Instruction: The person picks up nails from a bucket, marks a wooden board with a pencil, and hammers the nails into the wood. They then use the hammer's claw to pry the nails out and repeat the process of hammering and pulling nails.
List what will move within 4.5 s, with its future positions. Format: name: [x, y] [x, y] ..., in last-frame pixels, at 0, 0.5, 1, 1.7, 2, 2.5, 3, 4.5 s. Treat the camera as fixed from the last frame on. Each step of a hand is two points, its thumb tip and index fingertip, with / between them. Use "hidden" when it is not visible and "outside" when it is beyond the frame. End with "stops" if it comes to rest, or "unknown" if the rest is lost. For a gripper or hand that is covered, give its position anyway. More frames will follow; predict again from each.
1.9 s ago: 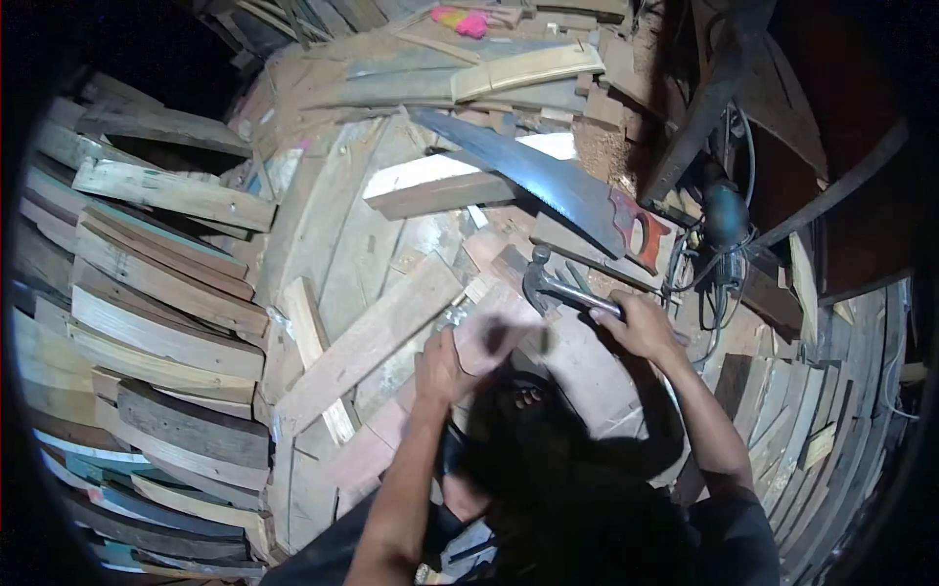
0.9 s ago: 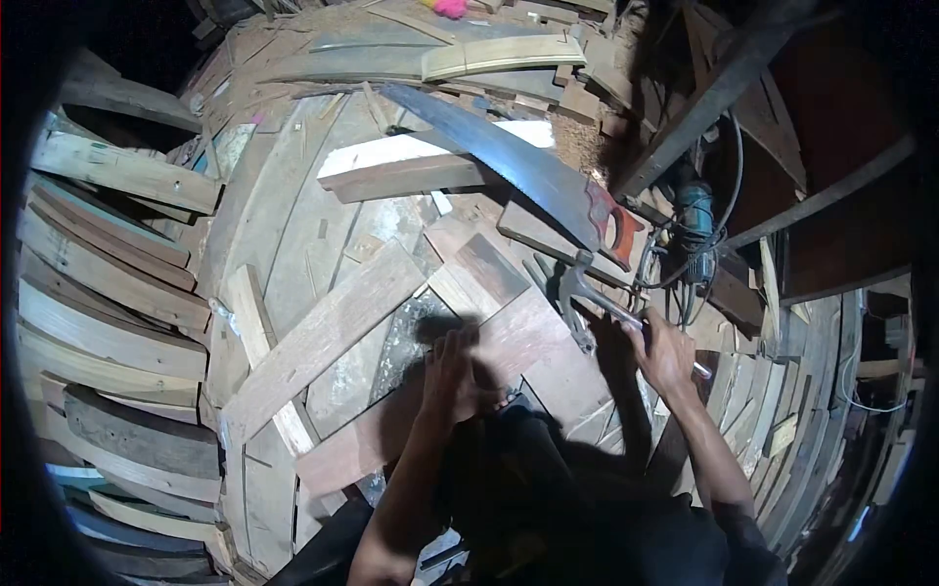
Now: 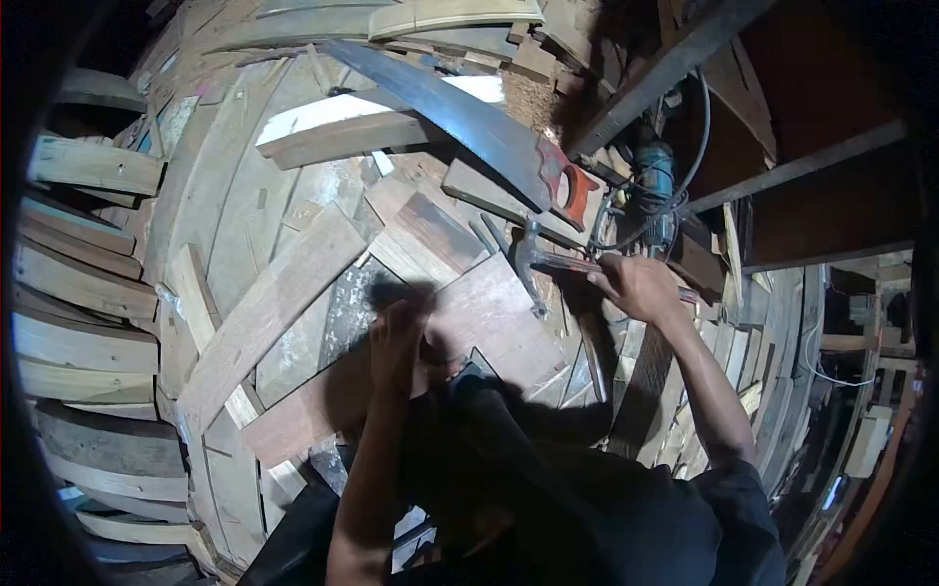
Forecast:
claw hammer: [575, 265] [557, 259] [565, 337] [569, 324] [568, 320] [557, 325] [549, 336] [566, 339]
pink and grey wooden board with nails: [384, 366] [372, 363] [369, 366] [369, 367] [366, 366] [364, 366] [368, 365] [353, 342]
left hand: [418, 332]/[430, 298] [391, 334]/[399, 298] [399, 335]/[400, 301] [403, 335]/[399, 303] [425, 348]/[398, 302] [400, 329]/[400, 301] [396, 331]/[398, 299] [413, 325]/[392, 296]
right hand: [592, 278]/[605, 269] [571, 278]/[584, 274] [578, 360]/[577, 369] [574, 347]/[570, 366] [570, 346]/[565, 354] [561, 345]/[561, 364] [558, 351]/[561, 361] [569, 361]/[564, 376]

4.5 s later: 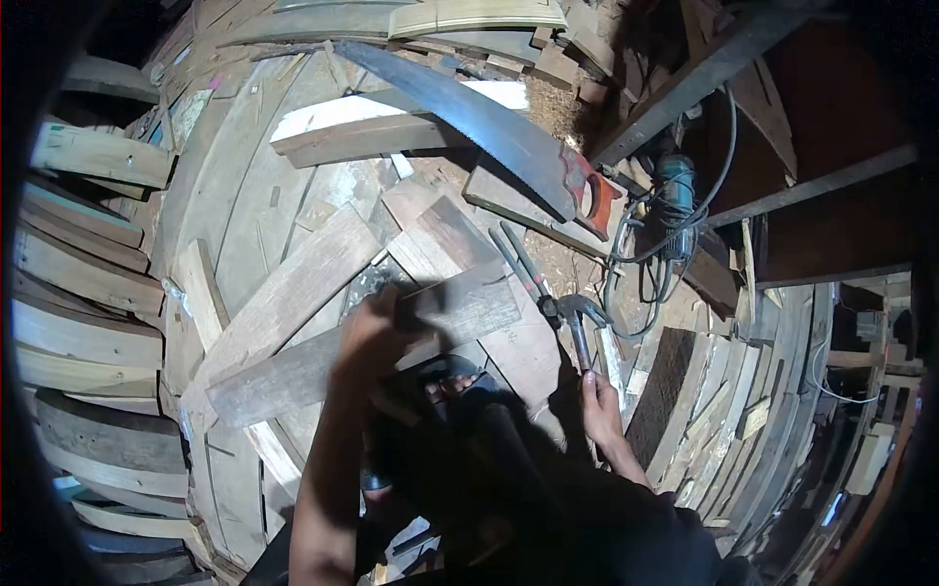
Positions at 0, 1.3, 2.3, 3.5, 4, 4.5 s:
claw hammer: [582, 352] [589, 300] [601, 324] [561, 328] [566, 335] [593, 325]
pink and grey wooden board with nails: [367, 349] [353, 351] [376, 368] [374, 367] [377, 366] [351, 345]
left hand: [429, 334]/[409, 303] [425, 338]/[398, 301] [438, 327]/[403, 305] [439, 321]/[403, 302] [433, 373]/[415, 315] [408, 343]/[410, 309]
right hand: [585, 374]/[579, 389] [599, 329]/[589, 360] [605, 347]/[594, 365] [571, 347]/[570, 354] [577, 357]/[577, 372] [601, 349]/[595, 371]

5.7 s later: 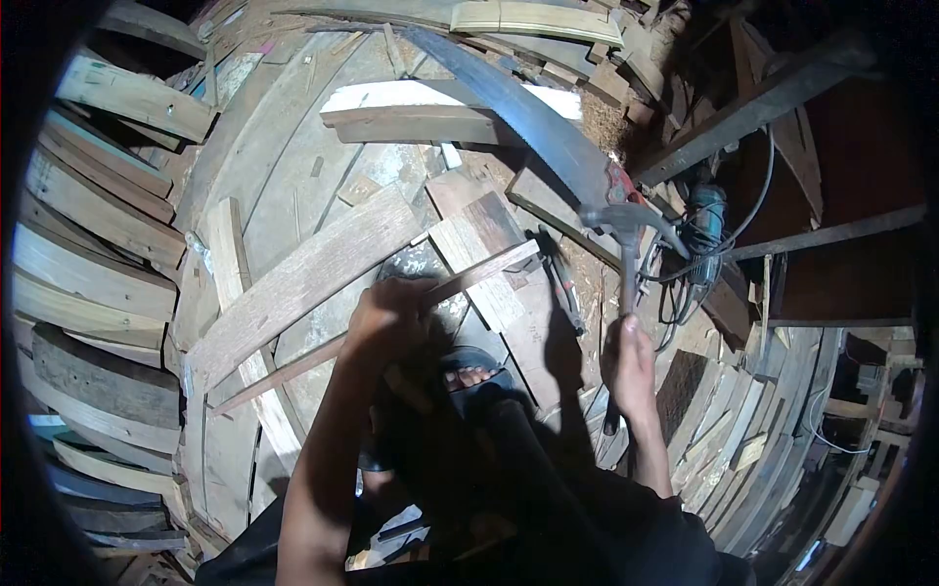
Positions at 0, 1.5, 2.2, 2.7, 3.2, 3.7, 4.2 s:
claw hammer: [628, 290] [596, 330] [560, 328] [545, 335] [585, 342] [567, 322] [593, 321]
left hand: [431, 305]/[437, 290] [428, 305]/[436, 289] [423, 315]/[435, 296] [415, 329]/[419, 310] [416, 315]/[412, 306] [416, 314]/[413, 297] [445, 310]/[414, 289]
right hand: [630, 315]/[616, 351] [607, 331]/[589, 361] [573, 336]/[565, 370] [558, 340]/[552, 375] [597, 371]/[595, 382] [588, 377]/[570, 326] [647, 391]/[617, 357]

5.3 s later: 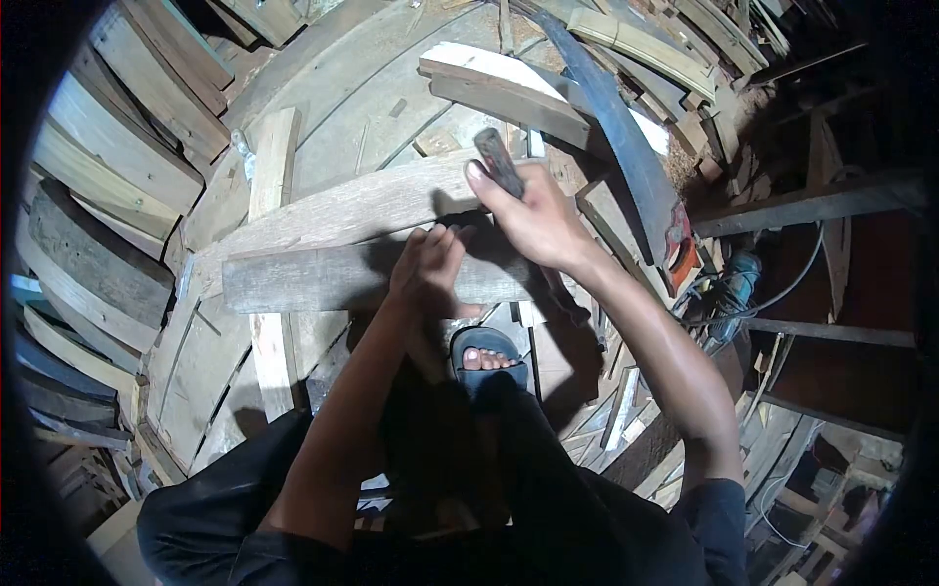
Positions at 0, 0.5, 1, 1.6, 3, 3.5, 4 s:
claw hammer: [540, 256] [581, 263] [608, 275] [614, 331] [619, 340] [640, 333] [630, 330]
pink and grey wooden board with nails: [389, 275] [397, 277] [401, 275] [399, 277] [397, 278] [411, 325] [407, 320]
left hand: [473, 311]/[467, 230] [475, 310]/[465, 230] [463, 297]/[464, 234] [470, 312]/[469, 236] [475, 317]/[477, 236] [497, 332]/[479, 255] [498, 332]/[474, 257]
right hand: [467, 176]/[485, 211] [567, 172]/[580, 223] [668, 226]/[664, 255] [755, 372]/[710, 391] [658, 356]/[671, 354] [671, 345]/[689, 348] [648, 328]/[686, 342]

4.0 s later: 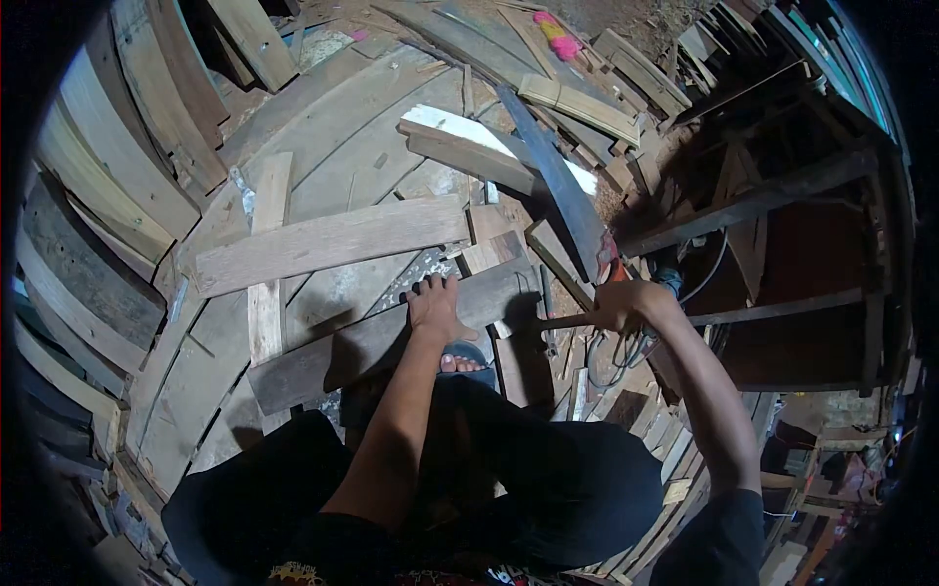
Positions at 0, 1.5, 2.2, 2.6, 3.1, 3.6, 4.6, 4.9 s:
claw hammer: [572, 321] [570, 321] [568, 320] [556, 344] [559, 364] [546, 382] [554, 447] [552, 458]
pink and grey wooden board with nails: [396, 334] [400, 334] [394, 333] [402, 328] [394, 336] [395, 317] [515, 346] [515, 346]
left hand: [471, 339]/[449, 282] [471, 336]/[450, 276] [434, 296]/[407, 304] [436, 294]/[408, 300] [435, 284]/[411, 295] [427, 290]/[417, 289] [328, 278]/[319, 259] [216, 171]/[213, 154]
right hand: [585, 317]/[616, 326] [585, 322]/[606, 330] [586, 316]/[600, 316] [593, 374]/[597, 375] [576, 392]/[578, 370] [562, 407]/[580, 369] [541, 478]/[552, 452] [538, 483]/[548, 461]

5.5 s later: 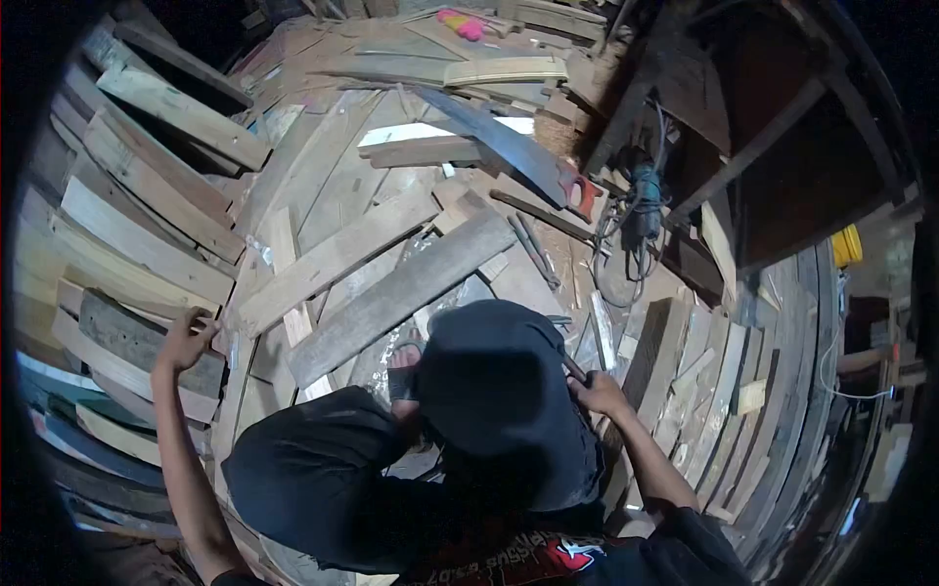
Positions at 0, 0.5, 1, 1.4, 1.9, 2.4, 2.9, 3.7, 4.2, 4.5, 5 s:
claw hammer: [575, 371] [544, 324] [462, 250] [430, 266] [491, 258] [524, 239] [482, 230] stops
pink and grey wooden board with nails: [402, 296] [395, 284] [400, 288] [390, 294] [361, 326] [349, 341] [345, 344] [344, 336] [361, 321] [371, 319] [353, 290]
left hand: [217, 328]/[203, 313] [360, 306]/[354, 285] [395, 319]/[375, 278] [374, 328]/[357, 294] [344, 370]/[323, 336] [344, 383]/[316, 340] [377, 342]/[351, 298] [372, 344]/[335, 311] [380, 348]/[356, 305] [387, 338]/[368, 296] [372, 315]/[352, 270]
right hand: [567, 383]/[585, 388] [549, 341]/[574, 359] [468, 258]/[490, 260] [438, 269]/[460, 269] [497, 270]/[515, 279] [530, 248]/[541, 260] [493, 238]/[510, 236] [500, 245]/[514, 230] [408, 308]/[394, 263] [421, 329]/[388, 291] [394, 291]/[367, 258]

